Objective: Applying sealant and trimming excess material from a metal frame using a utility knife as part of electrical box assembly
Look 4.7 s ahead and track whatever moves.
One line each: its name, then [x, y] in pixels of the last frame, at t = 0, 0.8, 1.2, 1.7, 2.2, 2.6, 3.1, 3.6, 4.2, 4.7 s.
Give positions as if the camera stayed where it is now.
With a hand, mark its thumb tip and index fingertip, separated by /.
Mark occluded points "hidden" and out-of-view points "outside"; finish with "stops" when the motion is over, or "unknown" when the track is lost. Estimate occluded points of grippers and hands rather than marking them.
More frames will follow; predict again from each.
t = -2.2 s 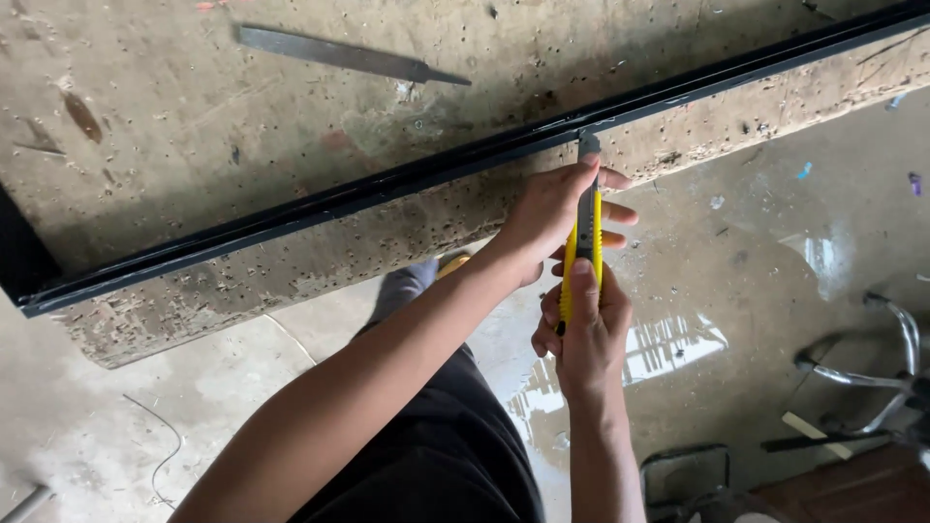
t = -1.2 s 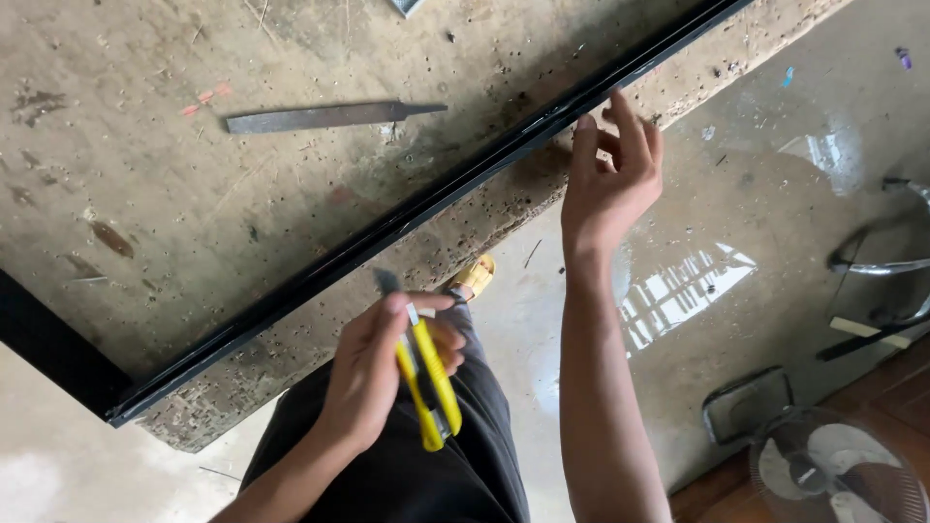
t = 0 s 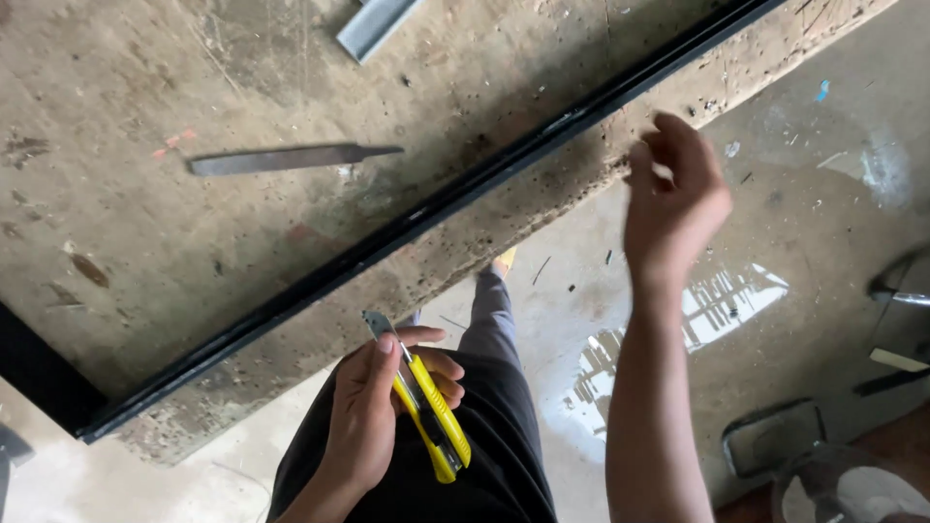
yellow utility knife: [423, 404] [573, 349] [593, 350] [627, 329] [615, 336] [580, 272] [544, 248] [529, 261] [526, 262] [517, 266]
left hand: [386, 334]/[443, 336] [543, 279]/[588, 278] [559, 278]/[601, 276] [604, 252]/[644, 256] [595, 259]/[636, 265] [564, 187]/[612, 204] [528, 168]/[572, 179] [511, 180]/[555, 190] [510, 182]/[552, 189] [504, 185]/[547, 193]
right hand: [638, 148]/[647, 125] [662, 147]/[666, 74] [739, 116]/[767, 30] [753, 49]/outside [759, 76]/[751, 52] [590, 304]/[569, 310] [550, 268]/[541, 290] [529, 282]/[522, 301] [529, 286]/[511, 285] [517, 287]/[502, 290]

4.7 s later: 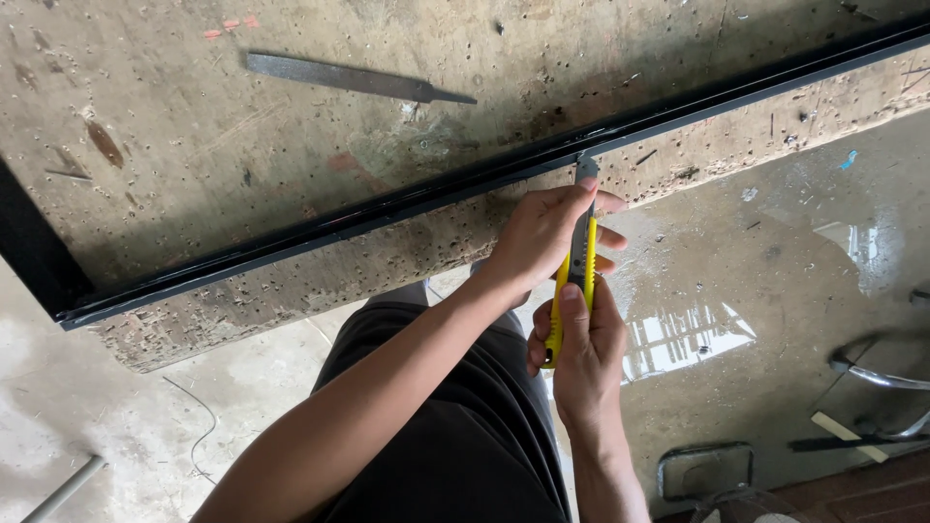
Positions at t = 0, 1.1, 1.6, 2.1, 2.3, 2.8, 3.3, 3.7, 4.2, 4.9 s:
yellow utility knife: [577, 264] [613, 353] [582, 332] [560, 305] [564, 291] [531, 306] [551, 307] [636, 303] [576, 329] [422, 305]
left hand: [592, 181]/[624, 200] [603, 271]/[603, 259] [483, 336]/[478, 349] [456, 365]/[438, 281] [363, 290]/[399, 283] [315, 343]/[336, 353] [417, 287]/[414, 325] [535, 195]/[536, 189] [461, 297]/[469, 324] [438, 278]/[453, 275]
right hand: [575, 285]/[553, 284] [619, 367]/[600, 378] [591, 358]/[564, 355] [567, 337]/[546, 314] [572, 318]/[551, 296] [550, 326]/[534, 323] [569, 325]/[549, 316] [645, 330]/[617, 309] [586, 359]/[559, 340] [421, 327]/[406, 314]

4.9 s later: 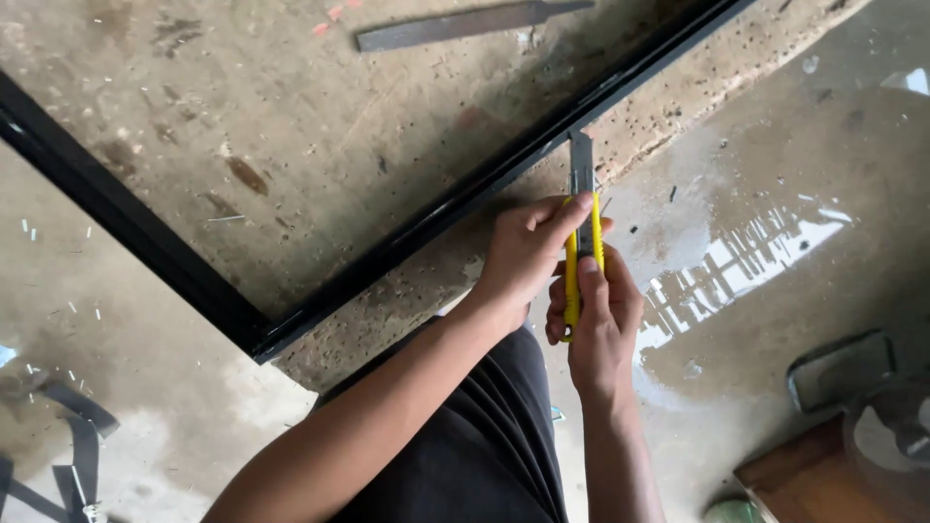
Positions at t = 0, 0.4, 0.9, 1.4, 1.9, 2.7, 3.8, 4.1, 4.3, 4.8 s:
yellow utility knife: [583, 237] [581, 239] [555, 259] [611, 213] [583, 237] [640, 236] [657, 106] [705, 65] [732, 59] [814, 107]
left hand: [608, 194]/[598, 201] [594, 199]/[589, 206] [557, 220]/[561, 222] [633, 166]/[623, 172] [596, 191]/[591, 195] [589, 205]/[619, 205] [602, 127]/[641, 92] [647, 92]/[685, 62] [668, 100]/[700, 80] [550, 163]/[561, 167]
right hand: [592, 258]/[563, 255] [585, 259]/[556, 260] [566, 279]/[540, 284] [615, 233]/[585, 233] [589, 254]/[560, 261] [643, 268]/[636, 217] [709, 127]/[648, 83] [766, 77]/[694, 42] [800, 68]/[735, 26] [839, 130]/[808, 92]

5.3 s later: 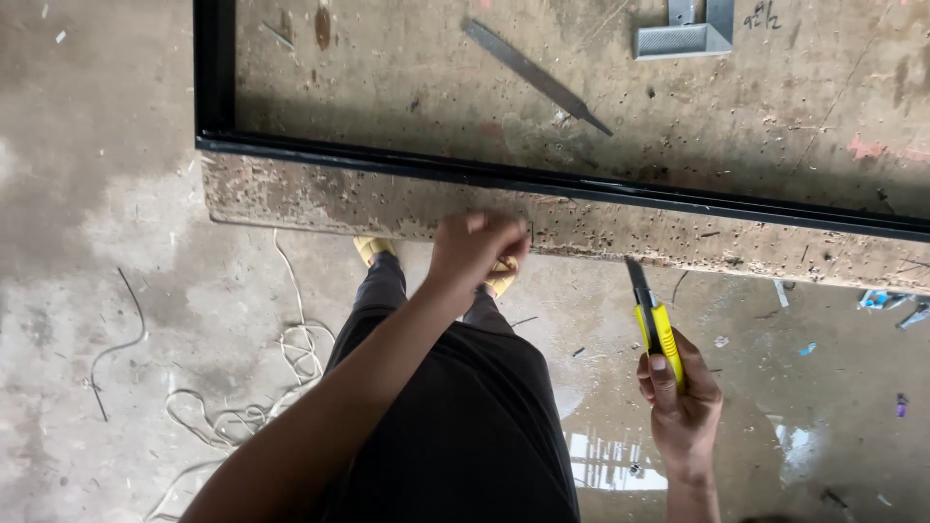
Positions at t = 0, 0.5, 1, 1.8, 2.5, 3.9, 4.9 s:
yellow utility knife: [654, 325] [577, 389] [570, 468] [512, 392] [427, 249] [448, 375] [316, 269]
left hand: [514, 234]/[519, 241] [527, 267]/[535, 261] [575, 194]/[571, 192] [455, 353]/[452, 344] [334, 269]/[374, 254] [406, 180]/[396, 172] [11, 139]/[16, 137]
right hand: [659, 364]/[657, 329] [567, 414]/[558, 404] [558, 486]/[553, 470] [495, 416]/[491, 396] [416, 266]/[457, 248] [433, 395]/[475, 372] [298, 286]/[351, 262]

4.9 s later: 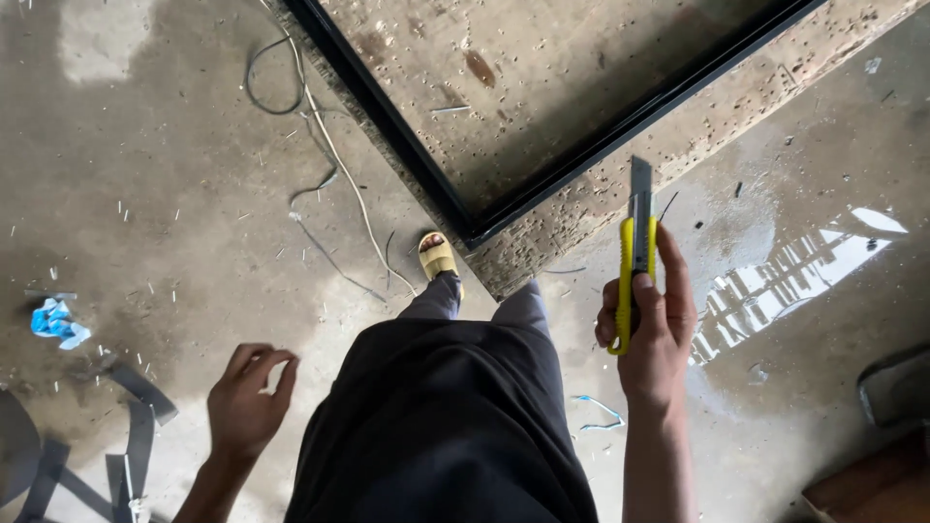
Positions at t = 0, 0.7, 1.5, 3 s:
yellow utility knife: [636, 256] [668, 286] [672, 297] [564, 307]
left hand: [293, 366]/[293, 362] [567, 194]/[594, 175] [483, 257]/[471, 258] [261, 385]/[244, 372]
right hand: [644, 279]/[658, 226] [675, 314]/[694, 263] [676, 322]/[690, 270] [581, 329]/[580, 274]

